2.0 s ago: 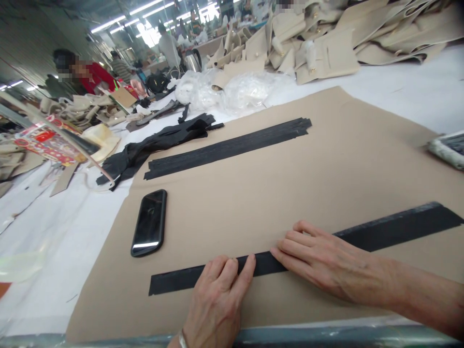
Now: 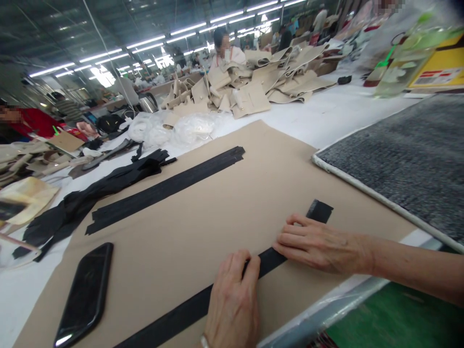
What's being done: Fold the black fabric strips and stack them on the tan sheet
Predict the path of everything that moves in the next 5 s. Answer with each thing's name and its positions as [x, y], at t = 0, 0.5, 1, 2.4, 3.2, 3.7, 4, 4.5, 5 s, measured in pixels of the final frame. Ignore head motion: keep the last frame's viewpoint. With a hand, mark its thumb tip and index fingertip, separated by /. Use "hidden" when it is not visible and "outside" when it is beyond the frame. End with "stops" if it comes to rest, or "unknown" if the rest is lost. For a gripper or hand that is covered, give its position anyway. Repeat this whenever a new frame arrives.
black fabric strip: [233, 282] [228, 291] [227, 291] [243, 280] [248, 277] [249, 274] [250, 274] [260, 273] [267, 269]
left hand: [244, 280]/[263, 261] [260, 281]/[276, 251] [260, 275]/[280, 245] [283, 257]/[298, 238] [302, 244]/[312, 225] [305, 245]/[320, 222] [307, 244]/[317, 226] [324, 237]/[330, 232] [323, 238]/[330, 229]
right hand: [290, 253]/[278, 253] [300, 245]/[287, 244] [308, 240]/[296, 237] [340, 222]/[324, 222] [349, 220]/[330, 218] [356, 214]/[332, 212] [350, 217]/[328, 209] [346, 216]/[329, 217] [356, 211]/[338, 215]

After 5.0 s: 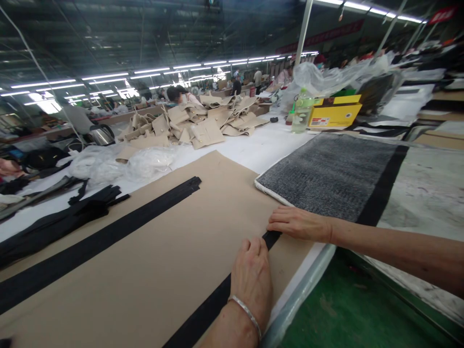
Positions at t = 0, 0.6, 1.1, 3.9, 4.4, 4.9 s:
black fabric strip: [214, 305] [218, 301] [216, 301] [94, 237] [122, 226] [122, 226]
left hand: [258, 257]/[265, 247] [266, 252]/[268, 235] [263, 270]/[265, 252] outside unknown
right hand: [277, 228]/[270, 233] [283, 228]/[270, 227] [288, 234]/[270, 230] [174, 197]/[172, 199] [216, 203]/[211, 204] [364, 238]/[351, 235]

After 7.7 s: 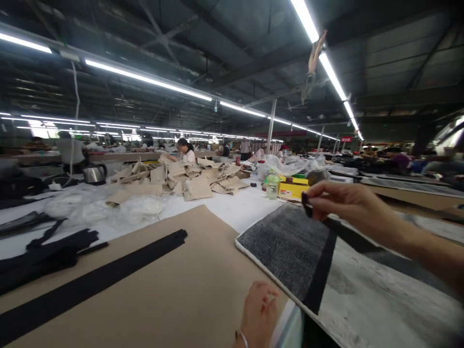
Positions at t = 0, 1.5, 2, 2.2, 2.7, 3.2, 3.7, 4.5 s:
black fabric strip: [362, 242] hidden outside outside hidden hidden hidden hidden

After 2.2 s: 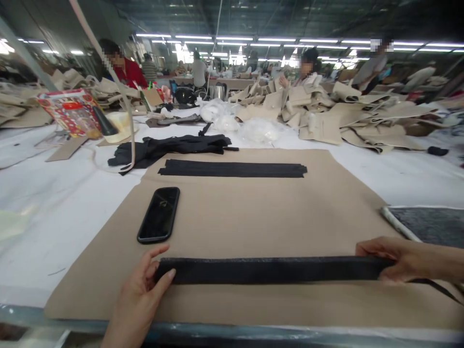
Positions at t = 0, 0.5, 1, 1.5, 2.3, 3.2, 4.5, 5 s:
black fabric strip: [279, 270] [248, 272] [228, 269] [225, 266] [224, 266] [215, 265] [244, 263] [249, 264]
left hand: [175, 265]/[166, 247] [166, 275]/[160, 252] [155, 298]/[169, 272] [153, 292]/[162, 271] [149, 294]/[161, 272] [144, 291]/[157, 271] [154, 282]/[172, 263] [156, 280]/[176, 260]
right hand: [374, 273]/[373, 273] [189, 274]/[175, 261] [179, 265]/[170, 267] [179, 260]/[168, 265] [185, 269]/[164, 270] [183, 267]/[158, 267] [194, 272]/[183, 271] [198, 271]/[189, 273]

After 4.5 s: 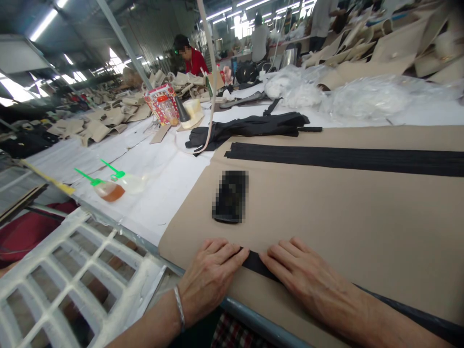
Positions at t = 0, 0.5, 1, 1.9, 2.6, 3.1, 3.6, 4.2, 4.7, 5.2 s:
black fabric strip: [366, 295] [376, 301] [390, 307] outside outside outside outside outside outside outside
left hand: [236, 264]/[252, 252] [237, 262]/[255, 250] [238, 269]/[261, 253] [252, 271]/[276, 262] [310, 303]/[335, 286] [299, 297]/[342, 291] outside [399, 344]/outside outside outside
right hand: [275, 270]/[263, 264] [280, 271]/[270, 269] [290, 278]/[274, 269] [356, 306]/[327, 293] [406, 327]/[391, 328] outside outside outside outside unknown

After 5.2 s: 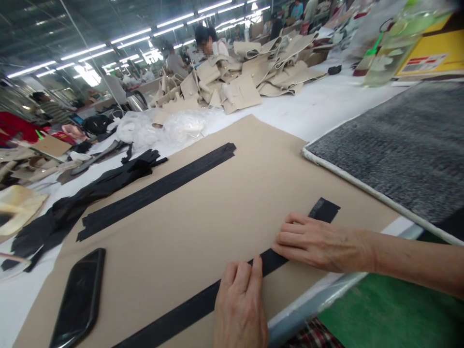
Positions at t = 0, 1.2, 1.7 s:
left hand: [248, 286]/[261, 256] [262, 267]/[285, 245] [275, 266]/[293, 239]
right hand: [289, 253]/[275, 251] [331, 231]/[314, 229] [343, 223]/[325, 222]

